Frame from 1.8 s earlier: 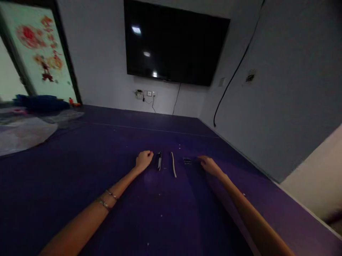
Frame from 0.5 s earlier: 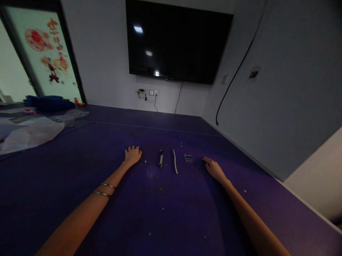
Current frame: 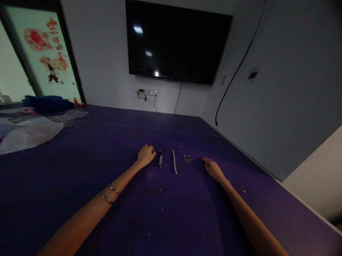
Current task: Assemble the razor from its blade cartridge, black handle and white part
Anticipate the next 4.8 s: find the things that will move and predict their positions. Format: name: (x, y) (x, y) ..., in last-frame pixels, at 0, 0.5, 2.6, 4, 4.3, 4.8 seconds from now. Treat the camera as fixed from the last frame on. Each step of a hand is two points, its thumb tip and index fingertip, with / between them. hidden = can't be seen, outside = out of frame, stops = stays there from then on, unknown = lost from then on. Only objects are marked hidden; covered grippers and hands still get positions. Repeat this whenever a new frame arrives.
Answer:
black razor handle: (160, 159) (161, 160) (150, 161) (167, 150) stops
long white brush-like part: (174, 162) (174, 162) (174, 162) (174, 162) (174, 162) (180, 153)
left hand: (154, 151)/(153, 152) (164, 155)/(161, 155) (154, 152)/(151, 159) (171, 151)/(169, 147) stops
right hand: (206, 164)/(200, 159) (206, 164)/(200, 159) (206, 164)/(201, 159) (187, 158)/(185, 153) (174, 159)/(176, 154) (181, 155)/(180, 147)

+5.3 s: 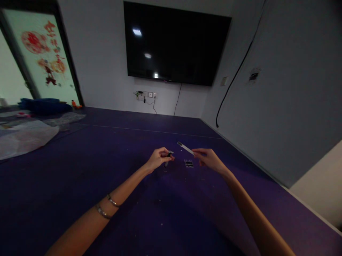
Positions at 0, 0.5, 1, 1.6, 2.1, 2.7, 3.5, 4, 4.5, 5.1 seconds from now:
long white brush-like part: (191, 151) (188, 152) (184, 154) (183, 156) (184, 155) (185, 155) (185, 154) (183, 156) (186, 153) (186, 154)
right hand: (195, 154)/(190, 152) (194, 156)/(189, 154) (192, 160)/(186, 155) stops

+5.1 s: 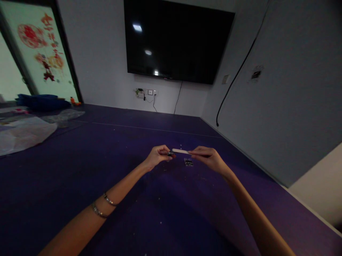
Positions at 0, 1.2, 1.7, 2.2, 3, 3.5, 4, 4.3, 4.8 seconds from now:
long white brush-like part: (187, 152) (185, 155) (185, 154) (185, 154) (183, 154) (182, 153) (183, 153) (186, 152) (202, 137)
left hand: (173, 160)/(170, 155) (174, 162)/(171, 157) (174, 162)/(172, 157) (175, 163)/(171, 159) (176, 164)/(172, 159) (174, 162)/(170, 157) (174, 161)/(171, 157) (174, 162)/(170, 157) (170, 153)/(168, 151)
right hand: (193, 157)/(187, 153) (193, 158)/(187, 153) (193, 158)/(186, 153) (193, 157)/(186, 153) (193, 158)/(186, 153) (192, 157)/(184, 151) (191, 157)/(184, 152) (195, 154)/(188, 149) (204, 143)/(201, 133)

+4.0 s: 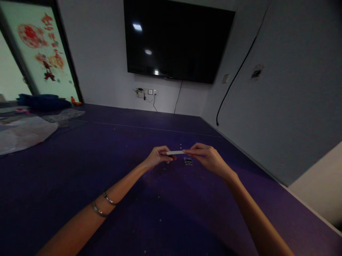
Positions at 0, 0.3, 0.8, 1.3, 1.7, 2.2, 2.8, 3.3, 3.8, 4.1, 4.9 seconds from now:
long white brush-like part: (182, 152) (185, 151) (201, 135) (194, 146) (185, 155) (180, 163) (180, 164) (182, 162) (180, 163) (181, 162) (182, 165)
left hand: (174, 160)/(170, 156) (173, 161)/(170, 156) (169, 152)/(167, 150) (166, 148)/(170, 149) (168, 150)/(170, 148) (169, 151)/(171, 149) stops
right hand: (190, 156)/(183, 151) (194, 153)/(187, 148) (203, 142)/(200, 132) (194, 146)/(189, 139) (184, 156)/(180, 148) (178, 163)/(176, 154) stops

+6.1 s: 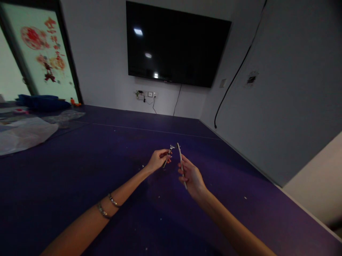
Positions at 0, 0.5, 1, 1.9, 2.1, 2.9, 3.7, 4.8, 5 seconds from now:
long white brush-like part: (182, 165) (178, 165) (171, 171) (184, 155) (183, 156) stops
left hand: (172, 156)/(172, 154) (173, 157)/(173, 153) (170, 154)/(170, 150) (171, 152)/(169, 157) (172, 152)/(170, 158) (173, 153)/(176, 159) (174, 154)/(176, 161) (173, 156)/(175, 157) (173, 156)/(175, 158)
right hand: (180, 165)/(179, 155) (178, 165)/(177, 155) (172, 169)/(170, 159) (184, 152)/(183, 162) (184, 153)/(183, 163) (184, 155)/(183, 164) (183, 156)/(183, 164) (186, 158)/(181, 157) (186, 158)/(181, 157)

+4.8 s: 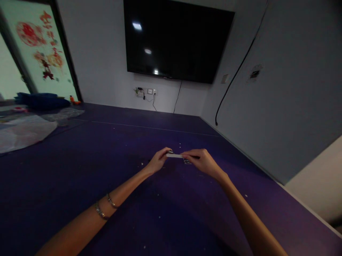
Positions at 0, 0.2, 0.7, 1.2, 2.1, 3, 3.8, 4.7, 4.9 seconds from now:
long white brush-like part: (181, 156) (180, 155) (184, 153) (184, 152) (171, 162) (169, 165) (169, 166) (170, 164) (169, 168)
left hand: (172, 154)/(175, 155) (172, 154)/(175, 155) (171, 153)/(173, 155) (168, 149)/(169, 151) (169, 153)/(168, 153) stops
right hand: (185, 156)/(180, 155) (185, 156)/(180, 154) (188, 153)/(183, 152) (183, 149)/(180, 149) (169, 156)/(168, 160) (168, 157)/(167, 161) (168, 159)/(168, 162) stops

